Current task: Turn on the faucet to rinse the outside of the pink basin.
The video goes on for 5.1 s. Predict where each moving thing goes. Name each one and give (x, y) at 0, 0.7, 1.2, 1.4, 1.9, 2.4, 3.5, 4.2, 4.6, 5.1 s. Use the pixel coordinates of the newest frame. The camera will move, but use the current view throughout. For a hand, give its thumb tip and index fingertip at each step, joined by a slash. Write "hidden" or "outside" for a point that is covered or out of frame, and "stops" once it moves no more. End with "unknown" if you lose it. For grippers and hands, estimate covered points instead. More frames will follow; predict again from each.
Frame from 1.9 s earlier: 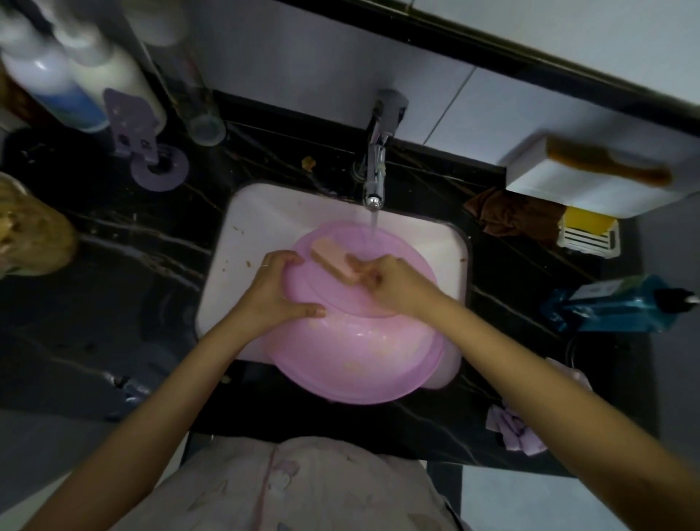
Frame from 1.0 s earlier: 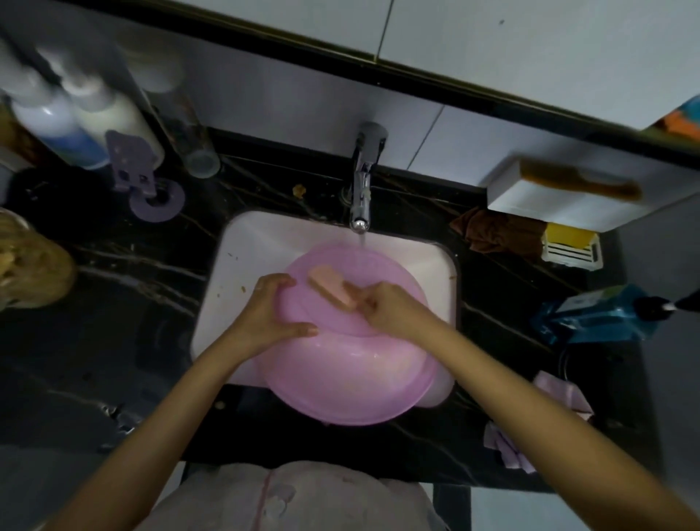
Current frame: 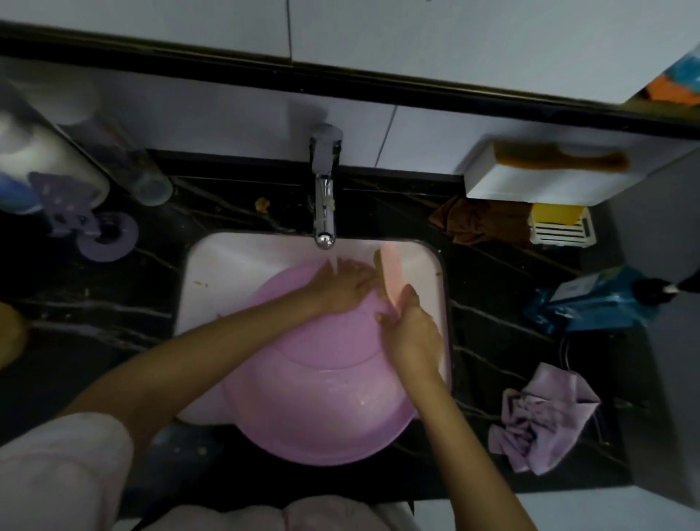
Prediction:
pink plastic basin: (322, 361) (321, 361) (318, 364) (319, 365) (321, 366) (321, 368) (317, 363) (376, 363) (375, 365) (371, 361)
peach scrub brush: (397, 291) (406, 292) (381, 331) (347, 293) (327, 279) (311, 270) (449, 341) (498, 328) (402, 287) (405, 295)
left hand: (370, 280)/(371, 273) (289, 288)/(287, 267) (281, 316)/(289, 290) (280, 314)/(287, 289) (279, 314)/(284, 288) (282, 315)/(284, 288) (273, 298)/(243, 288) (307, 338)/(283, 311) (330, 342)/(284, 305) (348, 254)/(358, 257)
right hand: (388, 307)/(415, 282) (406, 292)/(406, 276) (400, 336)/(382, 325) (358, 306)/(341, 289) (328, 295)/(325, 275) (312, 275)/(319, 259) (445, 360)/(446, 366) (491, 347)/(498, 356) (413, 310)/(411, 283) (415, 323)/(417, 286)

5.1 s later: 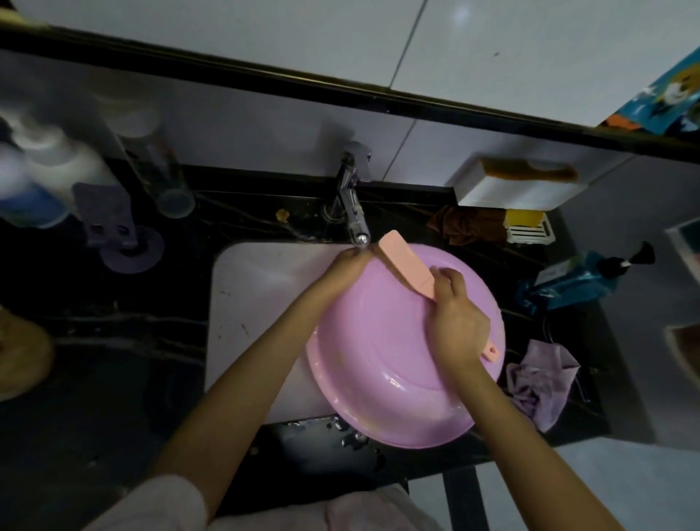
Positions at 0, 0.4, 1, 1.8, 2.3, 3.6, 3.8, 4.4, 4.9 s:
pink plastic basin: (405, 345) (405, 346) (407, 345) (423, 342) (423, 342) (414, 341) (419, 337) (422, 341) (423, 342)
peach scrub brush: (429, 285) (422, 285) (424, 285) (428, 274) (417, 271) (428, 268) (442, 268) (424, 270) (422, 270)
left hand: (376, 253)/(381, 256) (369, 250)/(379, 256) (313, 314)/(327, 310) (367, 265)/(374, 256) (365, 265)/(371, 265) (325, 293)/(334, 276) (336, 281)/(342, 270) (337, 285)/(347, 278) (358, 274)/(362, 263)
right hand: (441, 307)/(438, 276) (435, 298)/(432, 270) (441, 301)/(438, 274) (442, 284)/(431, 251) (434, 278)/(428, 251) (447, 277)/(444, 264) (454, 279)/(455, 259) (429, 282)/(427, 255) (427, 283)/(425, 255)

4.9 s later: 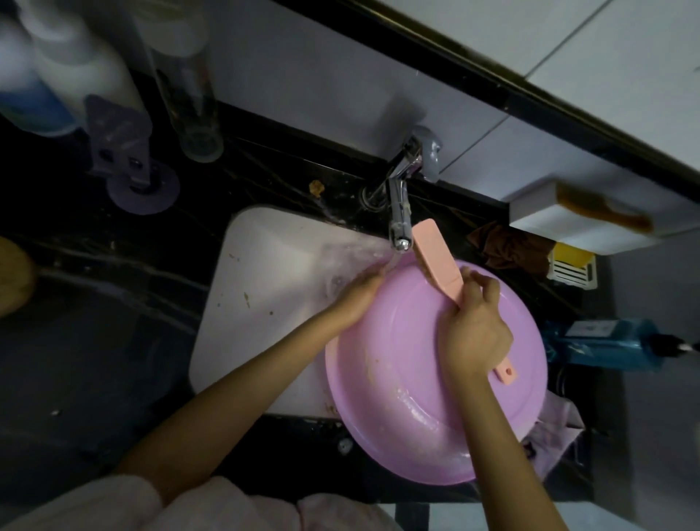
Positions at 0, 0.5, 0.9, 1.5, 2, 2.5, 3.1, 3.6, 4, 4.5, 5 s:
left hand: (384, 275)/(390, 263) (395, 282)/(391, 261) (378, 281)/(382, 272) (417, 255)/(420, 258) (382, 275)/(389, 266) (329, 334)/(340, 326) (360, 287)/(376, 284) (402, 265)/(408, 254) (385, 281)/(389, 266) (388, 277)/(398, 265) (410, 262)/(411, 262)
right hand: (459, 308)/(465, 276) (458, 294)/(462, 271) (461, 296)/(463, 270) (462, 304)/(467, 275) (463, 302)/(468, 277) (463, 299)/(466, 272) (474, 309)/(477, 272) (459, 300)/(466, 267) stops

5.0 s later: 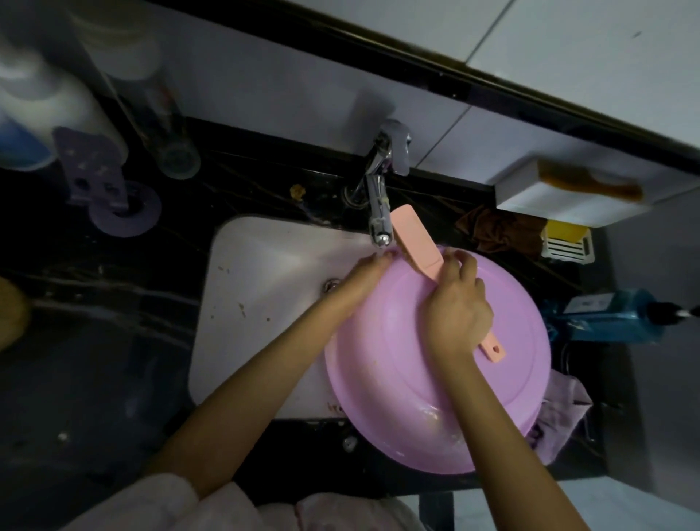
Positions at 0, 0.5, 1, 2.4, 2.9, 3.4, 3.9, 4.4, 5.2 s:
left hand: (396, 257)/(399, 256) (383, 260)/(387, 266) (385, 260)/(392, 261) (389, 247)/(401, 246) (365, 277)/(372, 271) (328, 329)/(345, 327) (348, 262)/(357, 270) (414, 258)/(405, 252) (373, 277)/(366, 264)

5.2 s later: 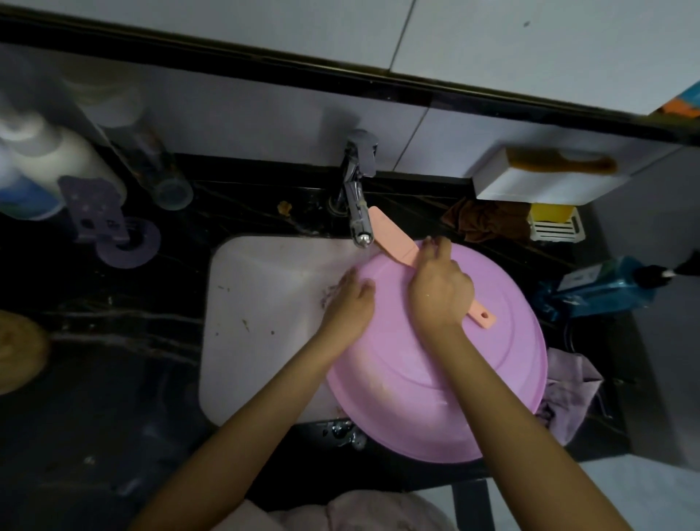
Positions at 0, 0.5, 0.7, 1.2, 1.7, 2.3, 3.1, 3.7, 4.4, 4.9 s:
pink plastic basin: (435, 351) (433, 350) (431, 349) (413, 357) (418, 356) (417, 355) (420, 356) (420, 356) (438, 352) (432, 356)
peach scrub brush: (419, 259) (420, 257) (422, 258) (433, 268) (425, 263) (428, 265) (434, 270) (431, 269) (427, 262) (419, 274)
left hand: (362, 278)/(356, 267) (322, 317)/(332, 315) (330, 340)/(341, 342) (335, 287)/(339, 288) (376, 259)/(385, 250) (388, 251)/(395, 245) (369, 265)/(382, 251) (310, 315)/(315, 314) (347, 294)/(349, 295) (342, 297)/(353, 287)
right hand: (430, 274)/(434, 250) (434, 266)/(436, 238) (435, 267)/(436, 238) (449, 284)/(450, 259) (433, 276)/(436, 249) (435, 284)/(439, 255) (439, 290)/(446, 256) (440, 284)/(446, 249) (441, 271)/(446, 229) (430, 288)/(412, 254)

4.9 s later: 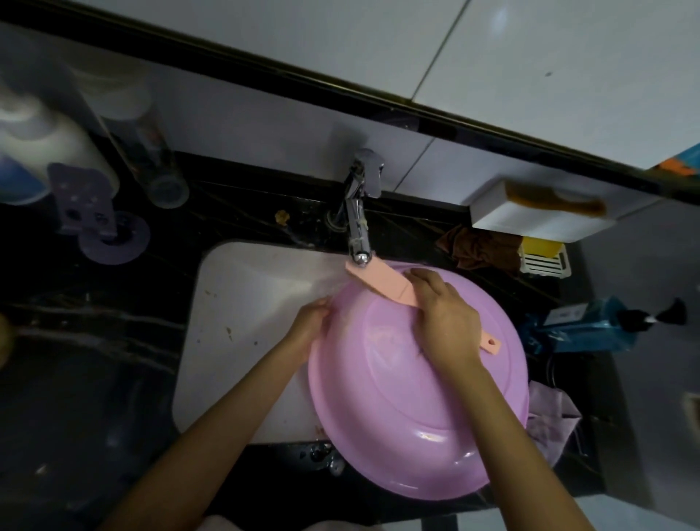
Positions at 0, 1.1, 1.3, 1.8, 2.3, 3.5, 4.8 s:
peach scrub brush: (413, 297) (436, 291) (442, 294) (428, 284) (436, 288) (433, 285) (430, 284)
left hand: (332, 312)/(344, 302) (336, 309)/(348, 304) (343, 294)/(349, 308) (374, 271)/(379, 271) (319, 346)/(330, 320) (377, 280)/(388, 266) (359, 285)/(370, 281)
right hand: (423, 312)/(408, 275) (444, 299)/(435, 276) (453, 308)/(453, 286) (445, 296)/(443, 273) (459, 298)/(461, 280) (447, 296)/(451, 273) (445, 291)/(450, 270)

